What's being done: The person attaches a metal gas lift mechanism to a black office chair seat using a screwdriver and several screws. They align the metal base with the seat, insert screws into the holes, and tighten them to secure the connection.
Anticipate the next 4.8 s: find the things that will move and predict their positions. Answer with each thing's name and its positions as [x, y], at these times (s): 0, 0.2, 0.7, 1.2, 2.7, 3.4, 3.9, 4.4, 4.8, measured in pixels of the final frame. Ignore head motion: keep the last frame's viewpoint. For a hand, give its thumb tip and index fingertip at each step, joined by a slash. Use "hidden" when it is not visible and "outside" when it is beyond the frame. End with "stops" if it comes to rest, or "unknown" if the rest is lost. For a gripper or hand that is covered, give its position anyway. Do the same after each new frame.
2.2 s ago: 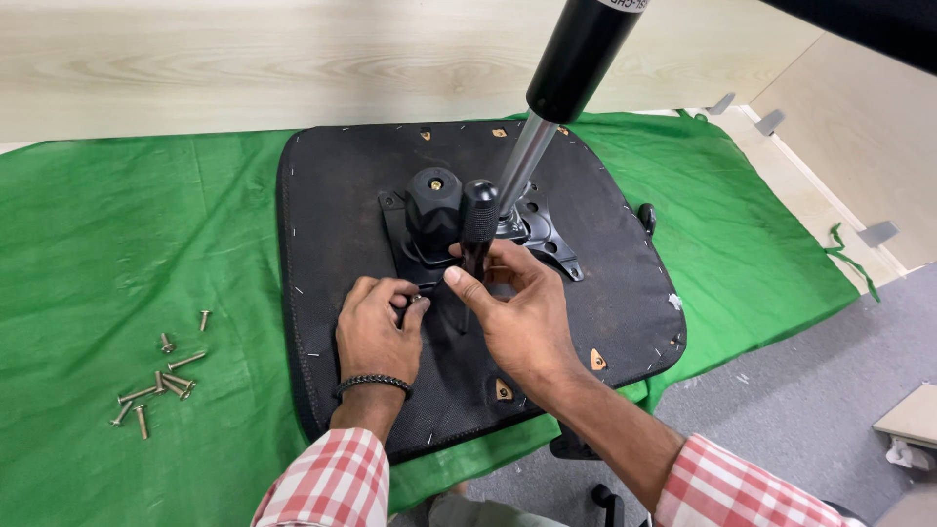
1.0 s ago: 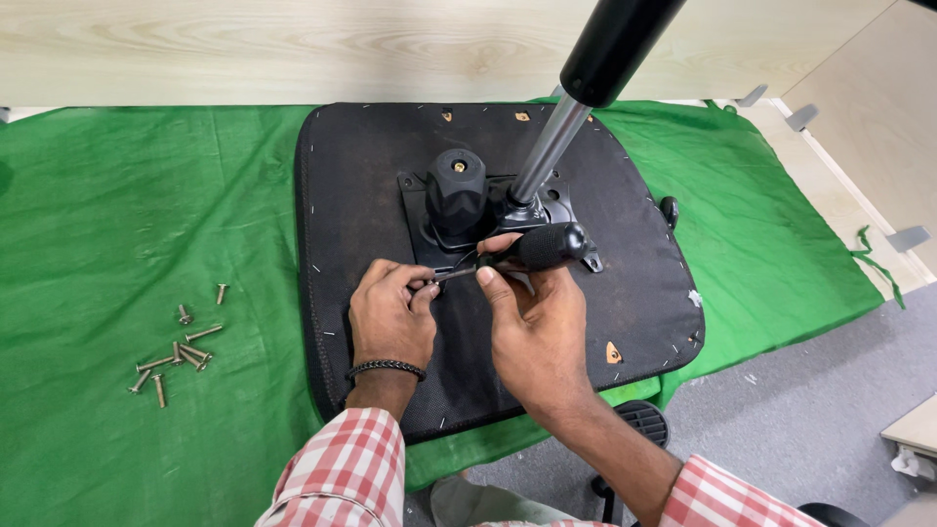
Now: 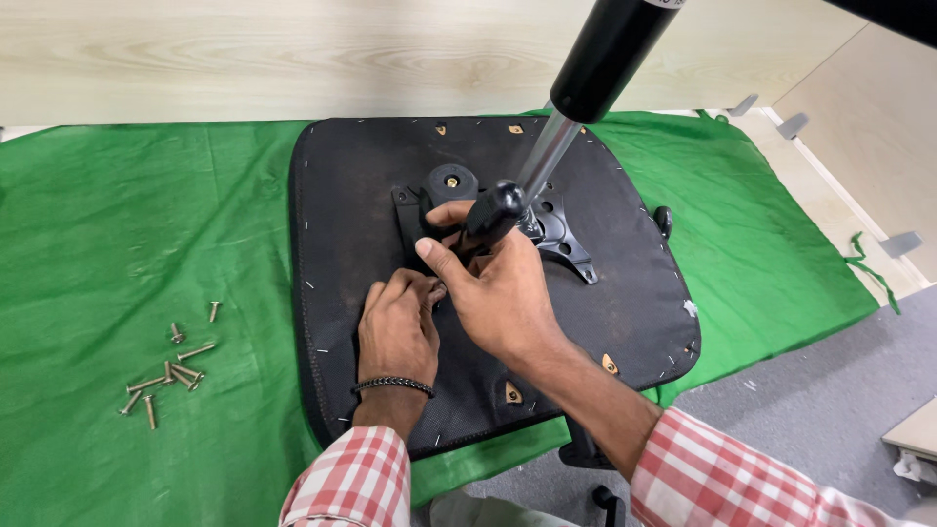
black-handled screwdriver: [477, 234] [474, 219] [449, 224] [439, 225] [441, 231] [464, 240] [457, 245] [454, 236] [456, 249]
left hand: [433, 292]/[434, 291] [432, 293]/[433, 288] [433, 290]/[428, 274] [432, 291]/[421, 271] [428, 293]/[427, 280] stops
right hand: [424, 250]/[435, 229] [444, 247]/[438, 223] [414, 262]/[438, 246] [418, 258]/[422, 239] [420, 260]/[419, 231] [429, 272]/[423, 251] [418, 275]/[433, 258] [430, 270]/[432, 247] [418, 278]/[428, 252]

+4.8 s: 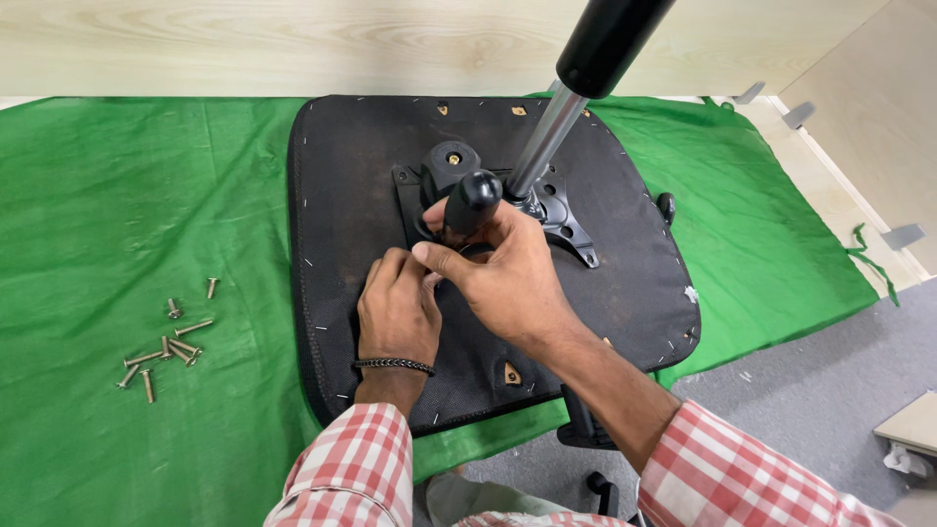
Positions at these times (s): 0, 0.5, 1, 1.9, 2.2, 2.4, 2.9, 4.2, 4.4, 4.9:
black-handled screwdriver: [460, 224] [455, 217] [463, 217] [461, 212] [456, 210] [455, 209] [470, 213] [453, 208] stops
left hand: [429, 273]/[426, 264] [438, 271]/[426, 257] [428, 276]/[432, 262] [432, 281]/[433, 255] [437, 269]/[421, 253] [431, 270]/[423, 260] [441, 273]/[430, 258] [444, 271]/[437, 256] [446, 252]/[436, 264] [445, 263]/[442, 253]
right hand: [421, 252]/[431, 226] [421, 247]/[436, 229] [435, 253]/[429, 223] [431, 241]/[428, 221] [420, 238]/[439, 229] [423, 241]/[420, 217] [422, 238]/[434, 243] [431, 239]/[433, 218] [423, 235]/[447, 213] [437, 243]/[435, 212]

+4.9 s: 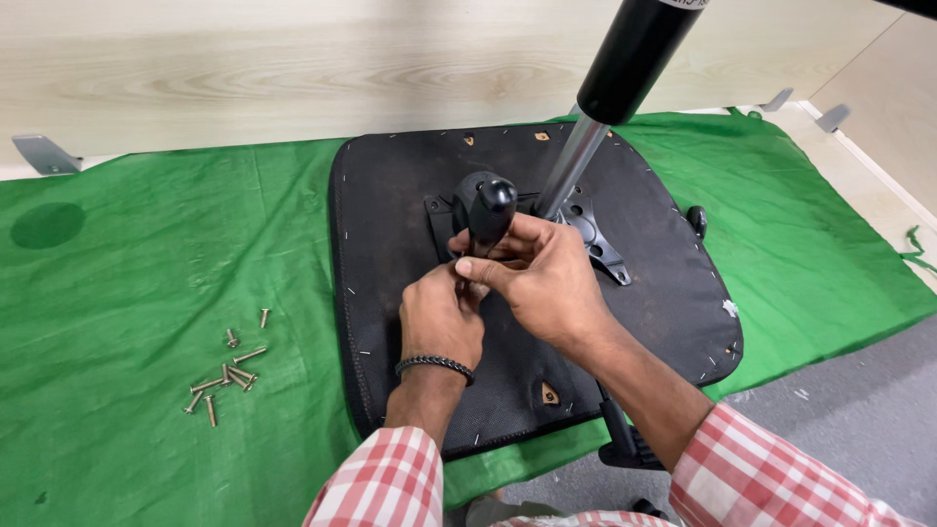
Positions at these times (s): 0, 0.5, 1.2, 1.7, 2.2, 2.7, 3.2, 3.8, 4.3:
right hand: [465, 268]/[462, 239] [468, 265]/[456, 228] [463, 261]/[473, 242] [475, 265]/[458, 224] [476, 264]/[471, 238] [473, 259]/[479, 240] [476, 268]/[465, 202] [467, 259]/[475, 236] [471, 256]/[485, 230]

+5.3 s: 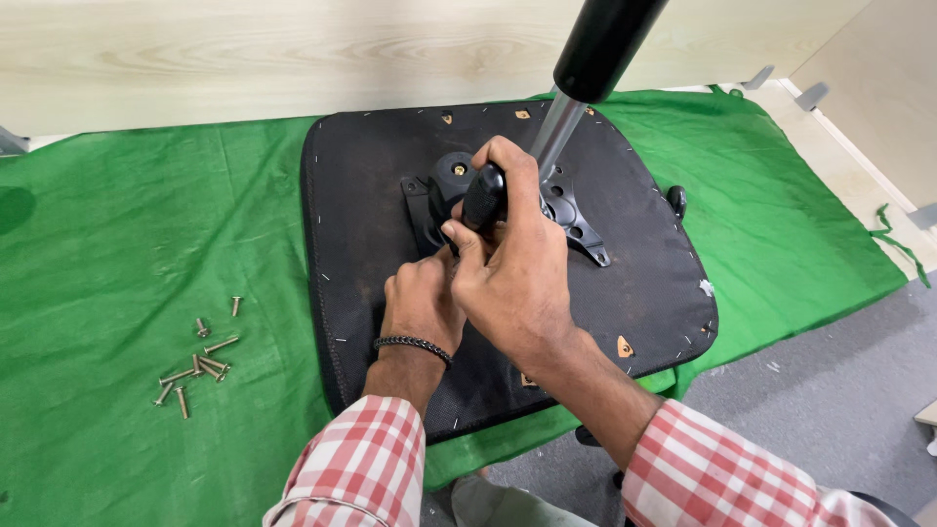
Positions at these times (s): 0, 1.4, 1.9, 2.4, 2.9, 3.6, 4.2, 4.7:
black-handled screwdriver: [477, 211] [475, 207] [476, 208] [488, 210] [512, 231] [484, 283] [428, 324] [427, 320]
short metal screw: [236, 306] [236, 306] [236, 306] [236, 306] [236, 306] [236, 306] [254, 292] [256, 269]
left hand: [460, 270]/[455, 262] [469, 257]/[455, 262] [469, 266]/[456, 256] [456, 263]/[463, 248] [472, 266]/[467, 264] [290, 322]/[286, 318] [256, 296]/[239, 294] [260, 282]/[246, 272]
right hand: [456, 227]/[483, 151] [460, 228]/[460, 155] [465, 227]/[469, 154] [465, 224]/[483, 158] [486, 222]/[512, 202] [520, 251]/[515, 256] [449, 306]/[452, 309] [452, 300]/[450, 305]

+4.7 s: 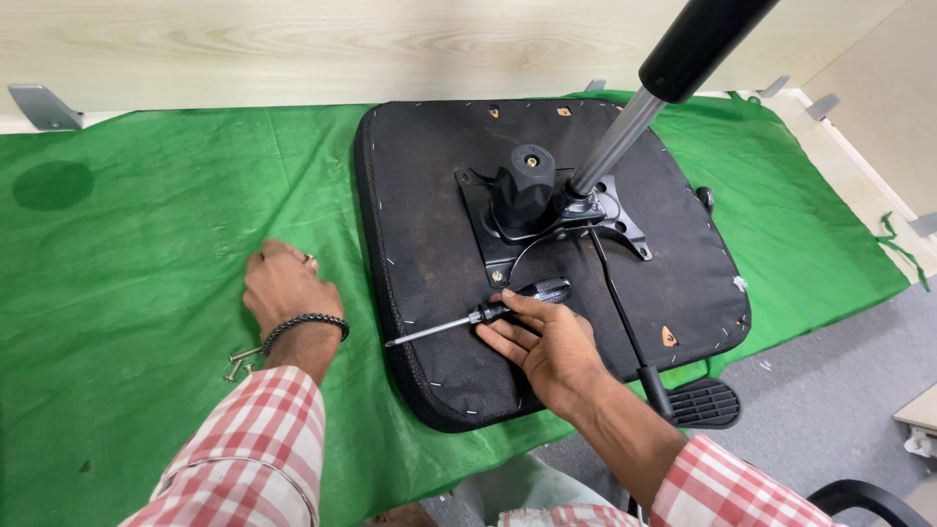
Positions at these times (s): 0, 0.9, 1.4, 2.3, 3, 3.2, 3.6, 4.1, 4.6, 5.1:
black-handled screwdriver: [483, 313] [521, 244] [530, 219] [536, 120] [532, 114] [532, 112] [531, 113] [528, 112] [520, 110] [507, 114]
short metal screw: [309, 259] [446, 191] [466, 181] [468, 175] [468, 174] [469, 174] [469, 174] [469, 173] [469, 172] hidden
left hand: [309, 273]/[296, 262] [446, 195]/[440, 183] [463, 188]/[459, 178] [465, 178]/[462, 176] [468, 183]/[468, 170] [466, 183]/[468, 171] [466, 184]/[467, 170] [465, 181]/[471, 168] [475, 184]/[469, 166] [476, 175]/[471, 164]
right hand: [510, 294]/[503, 299] [502, 248]/[528, 217] [514, 230]/[543, 190] [524, 134]/[555, 98] [525, 122]/[552, 83] [525, 121]/[551, 83] [528, 121]/[551, 79] [526, 122]/[544, 76] [505, 110]/[542, 90] [484, 119]/[515, 101]

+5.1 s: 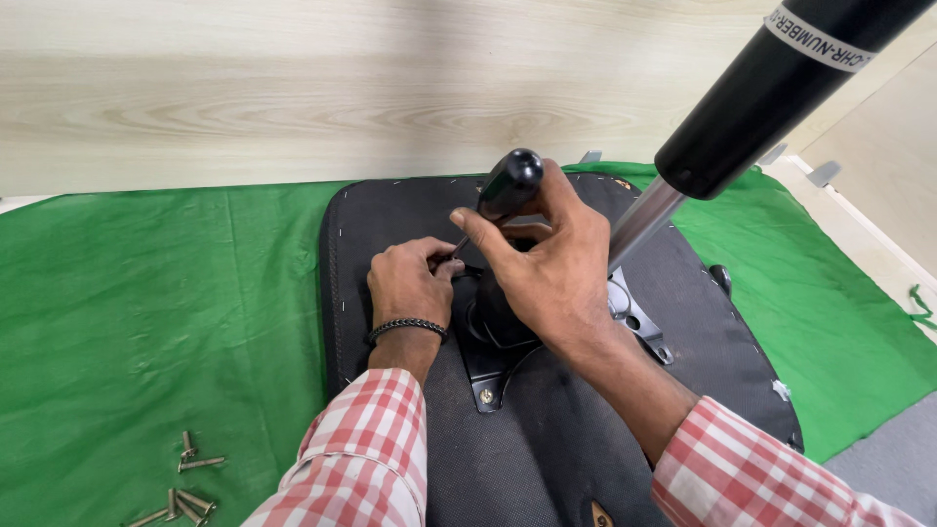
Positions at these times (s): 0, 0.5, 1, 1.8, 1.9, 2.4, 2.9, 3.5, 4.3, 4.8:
black-handled screwdriver: [490, 209] [508, 207] [509, 195] [513, 200] [513, 201] [500, 198] [496, 193] [501, 196] [494, 203] [497, 211]
right hand: [463, 217]/[499, 193] [471, 211]/[504, 214] [489, 213]/[498, 181] [477, 206]/[489, 200] [492, 206]/[484, 187] [469, 212]/[479, 208] [482, 215]/[479, 183] [465, 218]/[496, 206] [479, 223]/[478, 197] [468, 228]/[487, 214]

